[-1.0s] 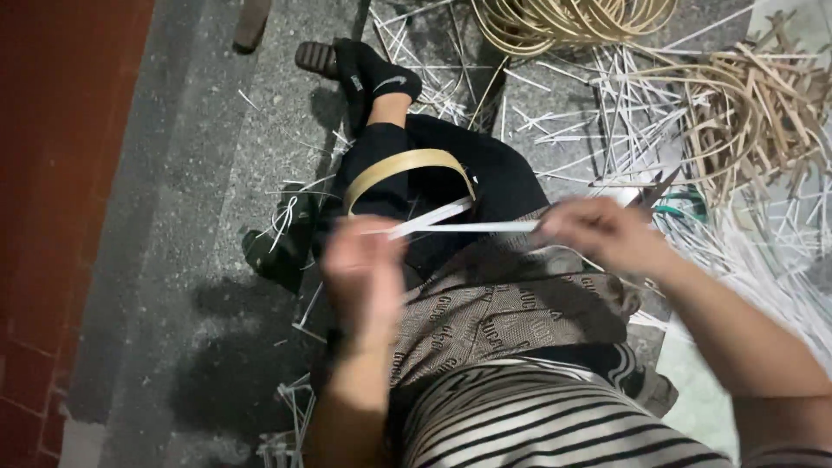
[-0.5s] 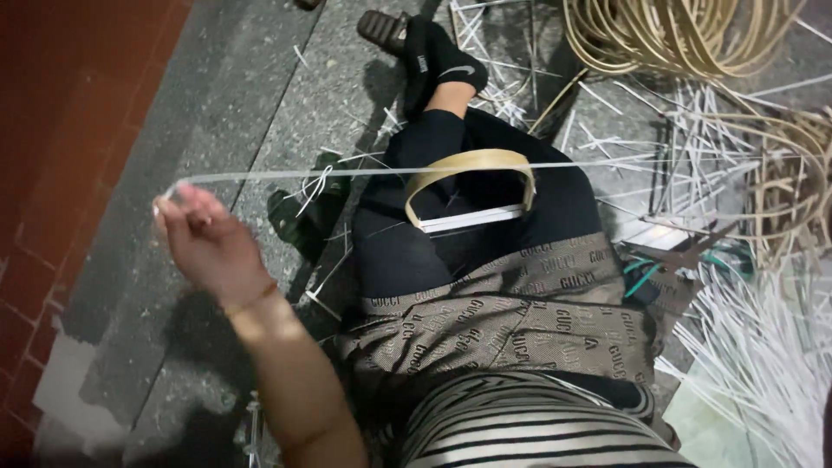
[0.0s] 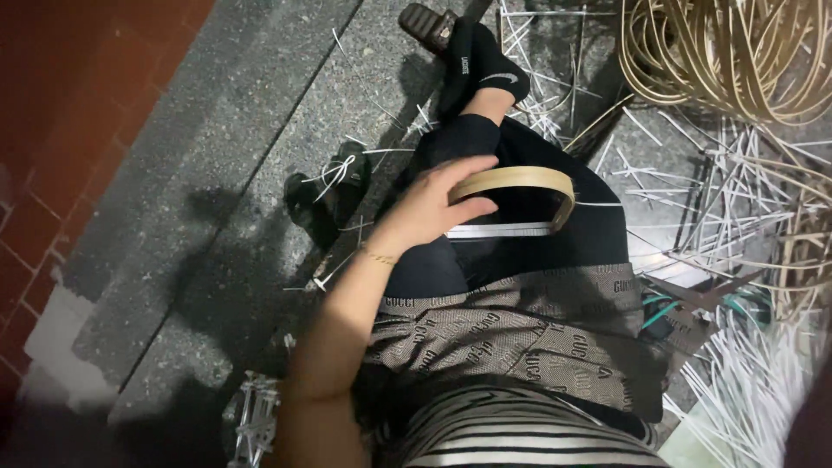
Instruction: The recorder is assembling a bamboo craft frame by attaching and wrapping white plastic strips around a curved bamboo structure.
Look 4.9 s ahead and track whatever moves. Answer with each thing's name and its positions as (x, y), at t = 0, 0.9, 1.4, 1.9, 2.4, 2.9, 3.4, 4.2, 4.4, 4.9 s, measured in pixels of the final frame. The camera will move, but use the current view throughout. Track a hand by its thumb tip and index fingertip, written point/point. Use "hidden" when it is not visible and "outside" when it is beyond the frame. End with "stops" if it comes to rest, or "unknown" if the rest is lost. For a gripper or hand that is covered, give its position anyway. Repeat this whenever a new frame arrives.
curved bamboo frame: (512, 195) (494, 205) (494, 204) (526, 222) (512, 214) stops
long white plastic strip: (601, 204) (598, 287) (598, 277) (506, 119) (475, 154) (544, 306) (557, 148) (535, 287) (564, 219) (526, 156)
left hand: (487, 203)/(485, 158) (491, 217)/(489, 206) (490, 215)/(494, 188) (497, 235)/(505, 214) (494, 226)/(500, 206) (502, 228)/(506, 210) (504, 241)/(506, 211) (503, 228)/(506, 210) (506, 235)/(506, 202) (504, 229)/(508, 208)
right hand: (770, 253)/(774, 243) (519, 233)/(524, 234) (513, 228)/(517, 226) (508, 154)/(514, 166) (536, 191)/(537, 187) (514, 281)/(519, 269) (499, 181)/(504, 191) (527, 260)/(522, 253) (513, 177)/(526, 187) (572, 177)/(577, 184)

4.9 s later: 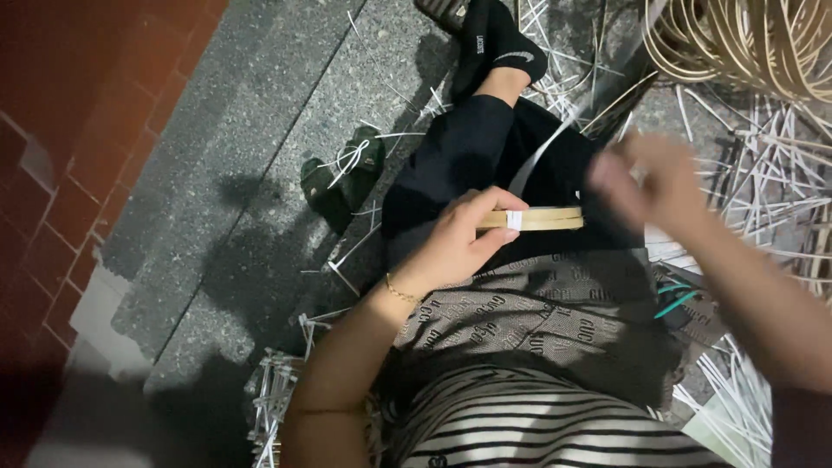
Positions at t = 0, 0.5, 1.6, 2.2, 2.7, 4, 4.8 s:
long white plastic strip: (539, 153) (650, 273) (587, 250) (530, 254) (534, 258) (607, 272) (526, 247)
right hand: (592, 173)/(598, 180) (547, 201)/(548, 199) (531, 187)/(540, 195) (557, 244)/(547, 238) (505, 204)/(509, 201) (549, 222)/(556, 216) (556, 240)/(550, 232)

